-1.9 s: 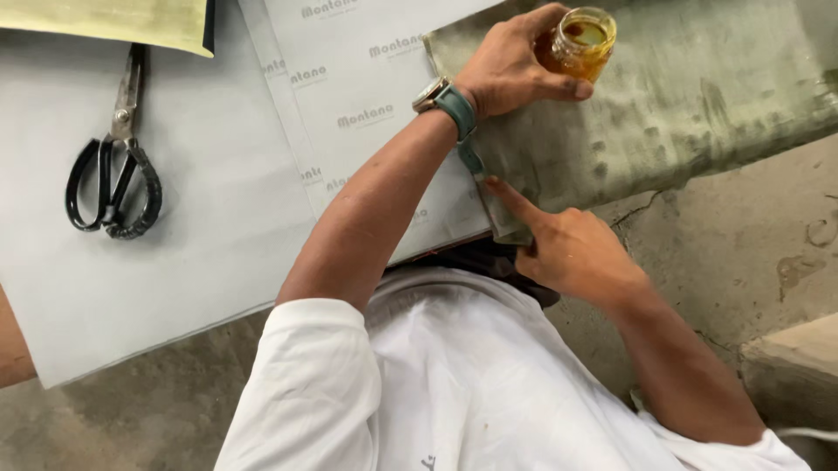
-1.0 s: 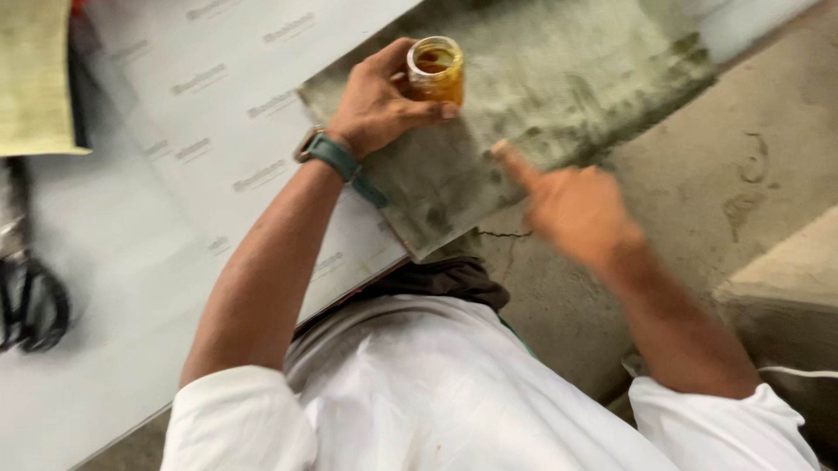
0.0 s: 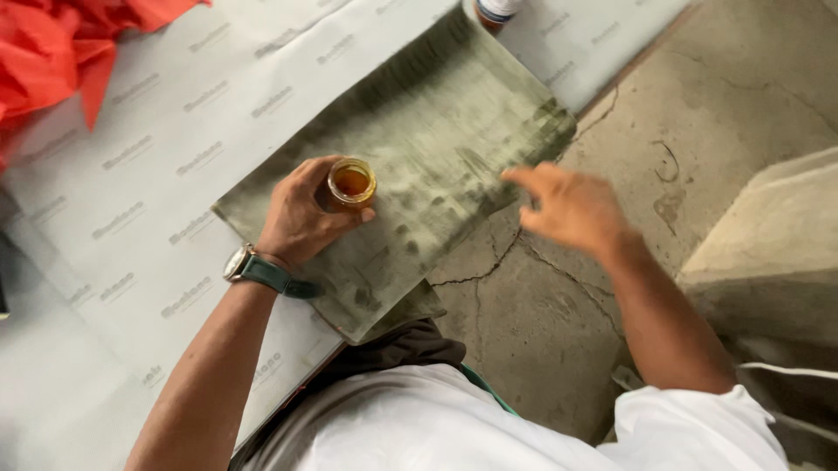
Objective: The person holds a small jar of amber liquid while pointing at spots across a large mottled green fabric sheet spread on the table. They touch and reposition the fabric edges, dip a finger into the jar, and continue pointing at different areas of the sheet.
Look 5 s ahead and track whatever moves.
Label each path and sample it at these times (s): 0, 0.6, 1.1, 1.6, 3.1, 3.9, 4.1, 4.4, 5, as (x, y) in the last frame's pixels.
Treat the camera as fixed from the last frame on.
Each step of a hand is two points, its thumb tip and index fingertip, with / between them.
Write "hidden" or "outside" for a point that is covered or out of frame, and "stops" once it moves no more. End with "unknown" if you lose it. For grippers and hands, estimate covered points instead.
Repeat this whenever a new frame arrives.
small glass jar of amber liquid: (351, 184) (375, 177) (379, 196) (385, 197) (362, 195) (345, 179) (351, 180) (347, 185) (344, 185)
left hand: (371, 212)/(352, 159) (397, 206)/(377, 154) (397, 224)/(379, 173) (402, 220)/(383, 172) (386, 220)/(364, 171) (368, 213)/(344, 164) (373, 214)/(344, 158) (367, 223)/(349, 168) (363, 223)/(341, 164)
right hand: (533, 204)/(511, 161) (601, 146)/(573, 98) (582, 131)/(622, 65) (599, 142)/(603, 95) (582, 161)/(565, 108) (413, 341)/(360, 271) (394, 349)/(332, 295) (409, 341)/(350, 291) (394, 353)/(344, 290)

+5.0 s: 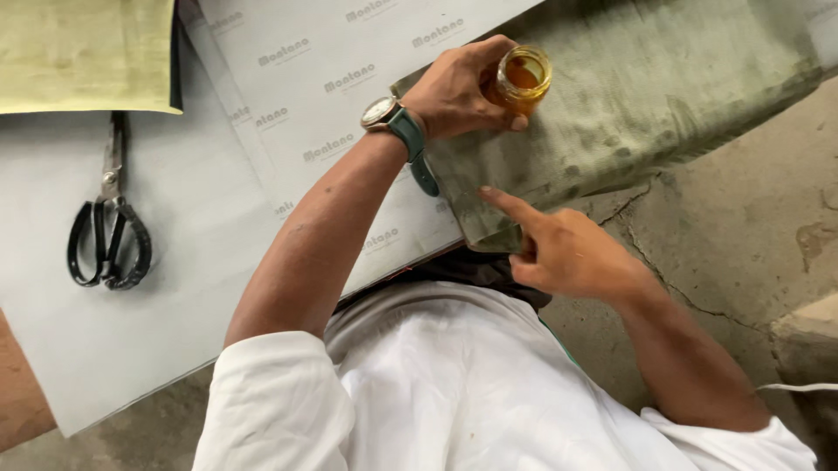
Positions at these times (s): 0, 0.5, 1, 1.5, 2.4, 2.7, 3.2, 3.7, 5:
small glass jar of amber liquid: (520, 79) (515, 85) (516, 85) (523, 89) (512, 92) (498, 70) (514, 69) (517, 70) (508, 86)
left hand: (524, 127)/(524, 53) (521, 126)/(525, 61) (521, 128)/(530, 64) (520, 133)/(532, 50) (521, 133)/(526, 65) (512, 107)/(503, 60) (521, 114)/(521, 51) (524, 117)/(517, 50) (517, 125)/(521, 66)
right hand: (512, 270)/(482, 191) (613, 186)/(581, 162) (635, 191)/(601, 148) (576, 109)/(529, 99) (812, 122)/(813, 44) (722, 168)/(735, 76) (541, 248)/(509, 153) (491, 276)/(438, 200) (597, 221)/(560, 165)

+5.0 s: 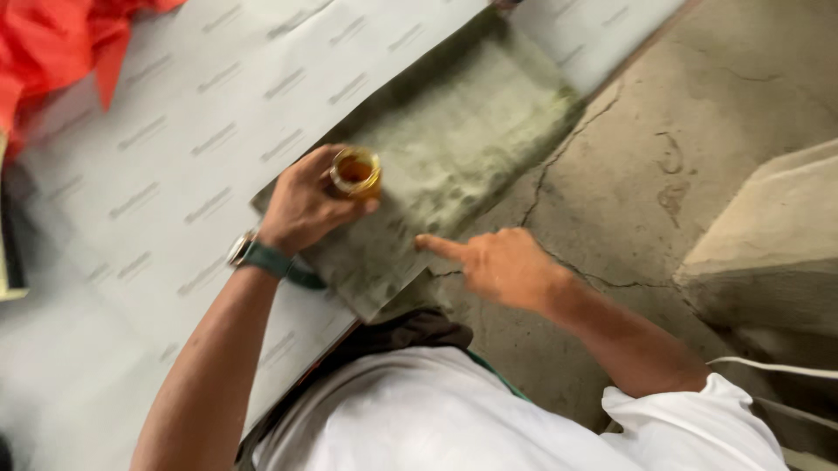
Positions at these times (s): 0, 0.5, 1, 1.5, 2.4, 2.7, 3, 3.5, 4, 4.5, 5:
small glass jar of amber liquid: (355, 175) (357, 176) (398, 174) (395, 183) (378, 191) (375, 193) (365, 185) (372, 173) (369, 181) (367, 186) (374, 186)
mottled dark green fabric sheet: (426, 167) (426, 167) (458, 165) (452, 160) stops
left hand: (373, 205)/(362, 156) (377, 208)/(360, 156) (414, 204)/(398, 153) (405, 213)/(391, 159) (394, 220)/(381, 165) (393, 221)/(377, 169) (384, 214)/(369, 165) (388, 207)/(368, 157) (384, 214)/(369, 164) stops
right hand: (474, 260)/(427, 223) (589, 138)/(581, 77) (622, 129)/(657, 67) (449, 191)/(405, 187) (608, 154)/(596, 90) (579, 162)/(570, 101) (514, 241)/(485, 161) (425, 317)/(371, 254) (437, 312)/(377, 268) (574, 153)/(568, 99) (567, 132)/(567, 76)

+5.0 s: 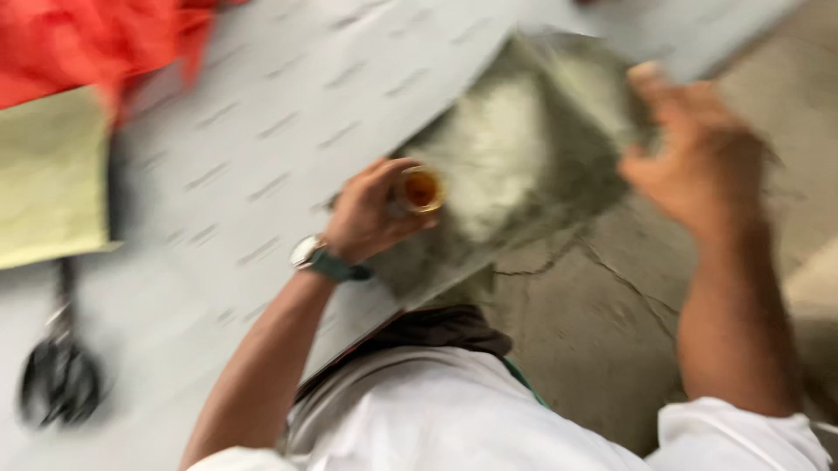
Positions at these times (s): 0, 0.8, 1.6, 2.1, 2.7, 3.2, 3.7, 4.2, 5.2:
small glass jar of amber liquid: (419, 191) (424, 188) (413, 192) (399, 183) (408, 170) (411, 170) (403, 185) stops
right hand: (638, 151)/(646, 89) (507, 187)/(458, 171) (592, 232)/(580, 136) (631, 186)/(625, 112) (458, 325)/(416, 240) (438, 338)/(394, 267) (599, 209)/(600, 133) (637, 170)/(647, 94) (634, 163)/(612, 96)

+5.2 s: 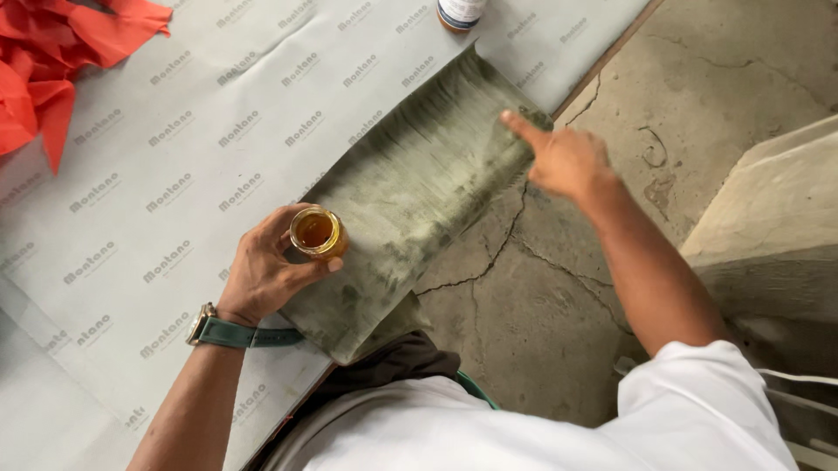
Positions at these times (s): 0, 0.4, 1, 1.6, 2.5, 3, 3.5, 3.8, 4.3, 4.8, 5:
small glass jar of amber liquid: (318, 233) (318, 232) (317, 232) (320, 233) (327, 231) (315, 238) (305, 234) (299, 228) (311, 218) stops
left hand: (341, 264)/(323, 211) (340, 263)/(322, 211) (339, 264)/(322, 212) (343, 262)/(323, 209) (345, 258)/(319, 204) (337, 266)/(319, 216) (331, 265)/(307, 209) (326, 256)/(304, 204) (334, 251)/(308, 196) (335, 253)/(306, 198) (333, 255)/(306, 203)
right hand: (537, 172)/(505, 115) (558, 167)/(541, 115) (577, 129)/(540, 106) (550, 156)/(515, 131) (410, 245)/(364, 245) (532, 188)/(517, 129) (432, 302)/(414, 217) (433, 305)/(419, 217) (363, 383)/(310, 311) (393, 362)/(343, 308) (389, 368)/(329, 324)

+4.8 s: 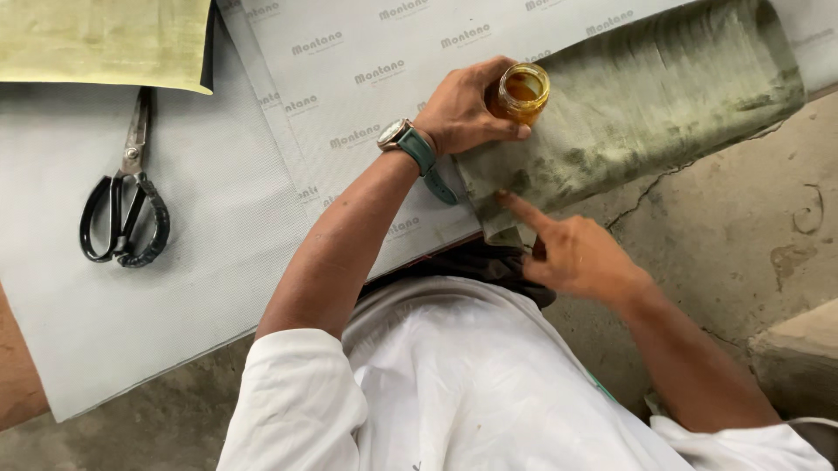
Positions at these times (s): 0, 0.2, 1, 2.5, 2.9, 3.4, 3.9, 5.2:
small glass jar of amber liquid: (521, 94) (519, 92) (519, 96) (550, 112) (514, 41) outside outside hidden
mottled dark green fabric sheet: (631, 118) (631, 118) (631, 118) (631, 118) (631, 118) (631, 118) (653, 121) outside
left hand: (528, 135)/(525, 71) (524, 136)/(521, 76) (524, 136)/(525, 77) (550, 148)/(556, 91) (533, 73)/(518, 19) (376, 22)/outside (490, 132)/(481, 108) unknown
right hand: (534, 259)/(508, 191) (528, 262)/(490, 198) (630, 209)/(618, 145) (634, 97)/outside (575, 89)/outside (573, 90)/outside (573, 88)/outside outside

